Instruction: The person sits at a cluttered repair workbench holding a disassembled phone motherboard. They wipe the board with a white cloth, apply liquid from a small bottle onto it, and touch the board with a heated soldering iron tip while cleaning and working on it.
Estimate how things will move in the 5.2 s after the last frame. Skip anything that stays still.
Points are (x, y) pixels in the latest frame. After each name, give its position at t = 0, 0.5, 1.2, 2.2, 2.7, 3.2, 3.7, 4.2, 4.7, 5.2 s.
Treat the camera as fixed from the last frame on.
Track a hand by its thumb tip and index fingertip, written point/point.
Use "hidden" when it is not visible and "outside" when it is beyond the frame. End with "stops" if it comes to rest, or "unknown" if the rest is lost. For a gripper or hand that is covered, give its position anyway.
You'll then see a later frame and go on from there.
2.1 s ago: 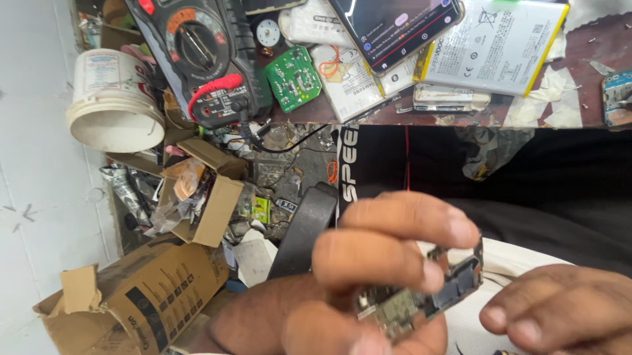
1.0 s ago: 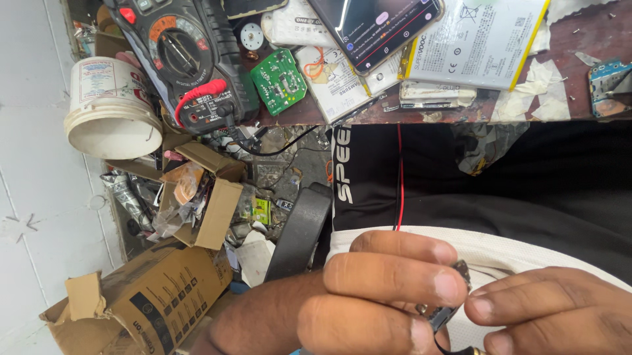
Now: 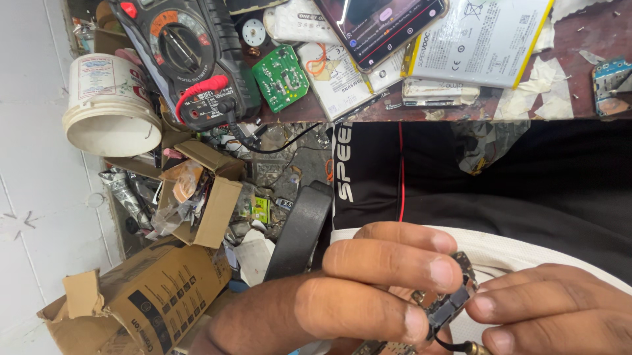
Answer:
phone motherboard: (427, 310) (426, 310) (435, 314) (421, 306) (467, 256) (429, 179) (434, 172) (440, 228) (455, 248) (459, 243)
green-handled hooked blade tool: (476, 349) (479, 348) (485, 348) (546, 342) (626, 316) outside outside (558, 305) (510, 314) (509, 310)
left hand: (465, 331)/(423, 309) (452, 341)/(412, 315) (449, 344)/(415, 317) (485, 305)/(416, 304) (557, 266)/(540, 240) (436, 109)/(452, 132) (414, 109)/(444, 107) (347, 202)/(466, 200) (384, 258)/(512, 233) (403, 256)/(516, 229)
right hand: (487, 327)/(503, 326) (494, 324)/(508, 320) (498, 339)/(503, 324) (558, 343)/(570, 341) (562, 296)/outside (567, 222)/(597, 212) (631, 215)/outside (503, 295)/(540, 280) (503, 308)/(521, 305) (495, 310)/(530, 309)

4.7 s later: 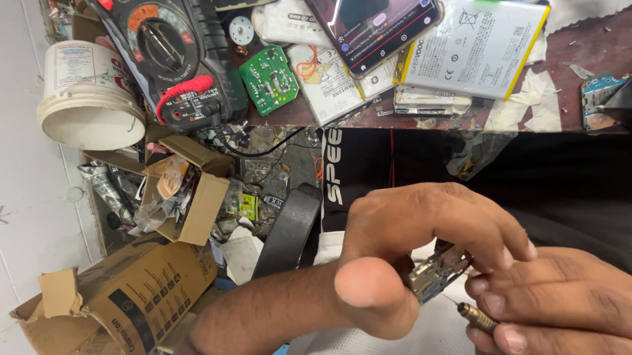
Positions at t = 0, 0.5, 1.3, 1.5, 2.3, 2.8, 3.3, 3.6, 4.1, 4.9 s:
phone motherboard: (436, 268) (441, 263) (443, 262) (443, 262) (443, 262) (431, 262) (434, 265) (421, 262) stops
green-handled hooked blade tool: (489, 323) (488, 322) (491, 311) (489, 314) (497, 307) (498, 321) (494, 318) (487, 327) (479, 325) (474, 325)
left hand: (363, 284)/(493, 251) (383, 282)/(497, 246) (399, 281)/(502, 244) (398, 284)/(501, 244) (400, 288)/(499, 245) (335, 243)/(474, 240) (330, 250)/(482, 246) (291, 248)/(452, 232) (279, 252)/(447, 237) (295, 258)/(459, 242)
right hand: (482, 317)/(500, 316) (475, 320)/(508, 322) (478, 317)/(505, 312) (483, 324)/(506, 312) (480, 317)/(511, 312) (479, 325)/(515, 322) (475, 318)/(509, 316) (468, 327)/(496, 330) (468, 335)/(485, 336) (464, 338)/(479, 341)

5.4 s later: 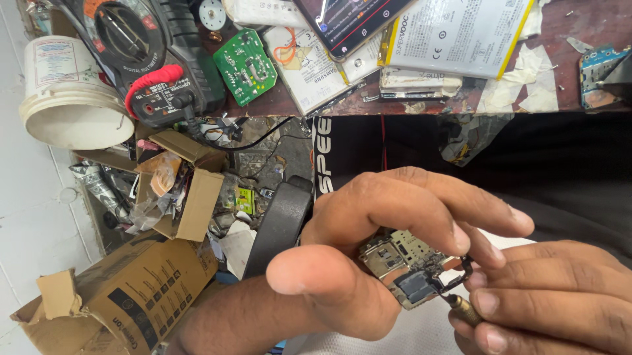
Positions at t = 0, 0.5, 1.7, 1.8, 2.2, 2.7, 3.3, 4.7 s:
phone motherboard: (410, 263) (413, 265) (416, 268) (416, 267) (418, 267) (419, 267) (447, 234) (425, 230)
green-handled hooked blade tool: (468, 314) (485, 314) (478, 311) (478, 311) (478, 312) (478, 313) (518, 314) (542, 284)
left hand: (279, 266)/(449, 237) (275, 263)/(455, 243) (295, 270)/(465, 244) (297, 269)/(470, 242) (298, 264)/(474, 238) (304, 269)/(472, 244) (410, 251)/(477, 216) (378, 163)/(416, 163)
right hand: (454, 323)/(473, 328) (471, 317)/(508, 317) (458, 307)/(491, 311) (456, 308)/(487, 312) (461, 310)/(496, 314) (461, 312)/(488, 313) (493, 315)/(542, 321) (522, 300)/(564, 295)

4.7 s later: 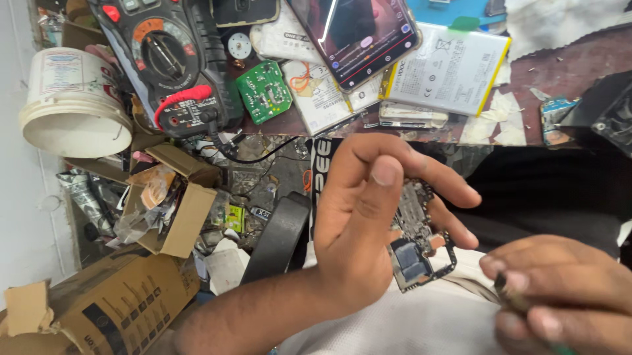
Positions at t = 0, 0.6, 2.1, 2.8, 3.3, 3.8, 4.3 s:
phone motherboard: (417, 239) (405, 263) (418, 276) (419, 264) (421, 263) (417, 262) (410, 274)
green-handled hooked blade tool: (515, 296) (444, 318) (447, 317) (449, 321) (451, 318) (468, 308) (453, 301)
left hand: (379, 179)/(409, 182) (344, 280)/(419, 208) outside/(431, 267) outside/(433, 272) outside/(433, 271) outside/(424, 265) (350, 354)/(416, 253)
right hand: (499, 312)/(534, 304) (450, 334)/(461, 330) (442, 336)/(453, 334) (459, 343)/(465, 332) (446, 328)/(457, 323) (457, 314)/(485, 327) (461, 315)/(464, 295)

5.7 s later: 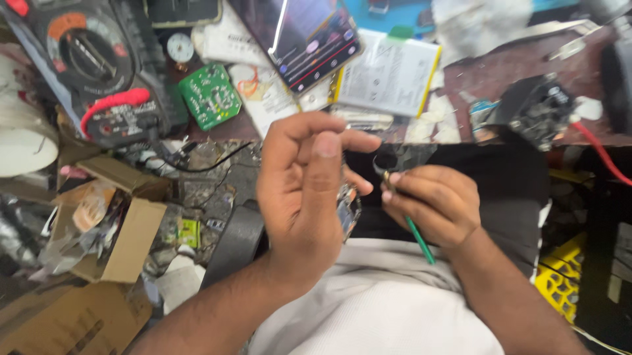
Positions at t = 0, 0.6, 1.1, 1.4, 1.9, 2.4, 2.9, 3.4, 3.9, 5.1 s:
phone motherboard: (348, 209) (349, 205) (367, 209) (364, 197) (345, 186) (400, 193) (464, 201) (550, 212) (517, 220) (402, 223)
green-handled hooked blade tool: (410, 222) outside outside outside outside outside outside outside outside hidden
small green bottle with white nozzle: hidden hidden hidden hidden hidden outside outside outside outside (450, 281)
left hand: (328, 145)/(336, 132) (329, 146)/(350, 137) (303, 126)/(401, 142) (324, 128)/(397, 142) (320, 152)/(359, 161) (327, 133)/(345, 136) (415, 159)/(426, 166) (545, 184)/(588, 165) (518, 189)/(571, 162) (352, 178)/(428, 192)
right hand: (385, 189)/(394, 193) outside unknown

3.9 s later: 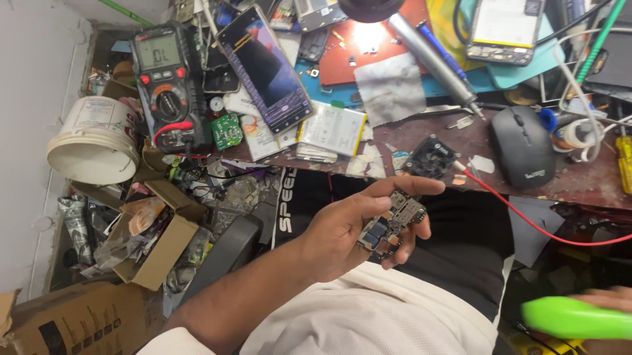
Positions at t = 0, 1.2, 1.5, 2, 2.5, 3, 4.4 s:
phone motherboard: (391, 225) (325, 225) (318, 224) (329, 223) (337, 223) (345, 214) (347, 204)
small green bottle with white nozzle: (578, 319) (358, 277) (337, 258) (343, 253) (347, 248) (360, 235) (357, 225)
left hand: (385, 199)/(433, 189) (285, 182)/(359, 212) (282, 189)/(349, 217) (292, 177)/(357, 216) (302, 177)/(366, 217) (311, 177)/(372, 208) (312, 177)/(376, 194)
right hand: (594, 336)/(609, 304) (355, 290)/(353, 244) (334, 279)/(337, 230) (335, 267)/(341, 228) (338, 263)/(343, 226) (346, 247)/(350, 214) (350, 233)/(354, 201)

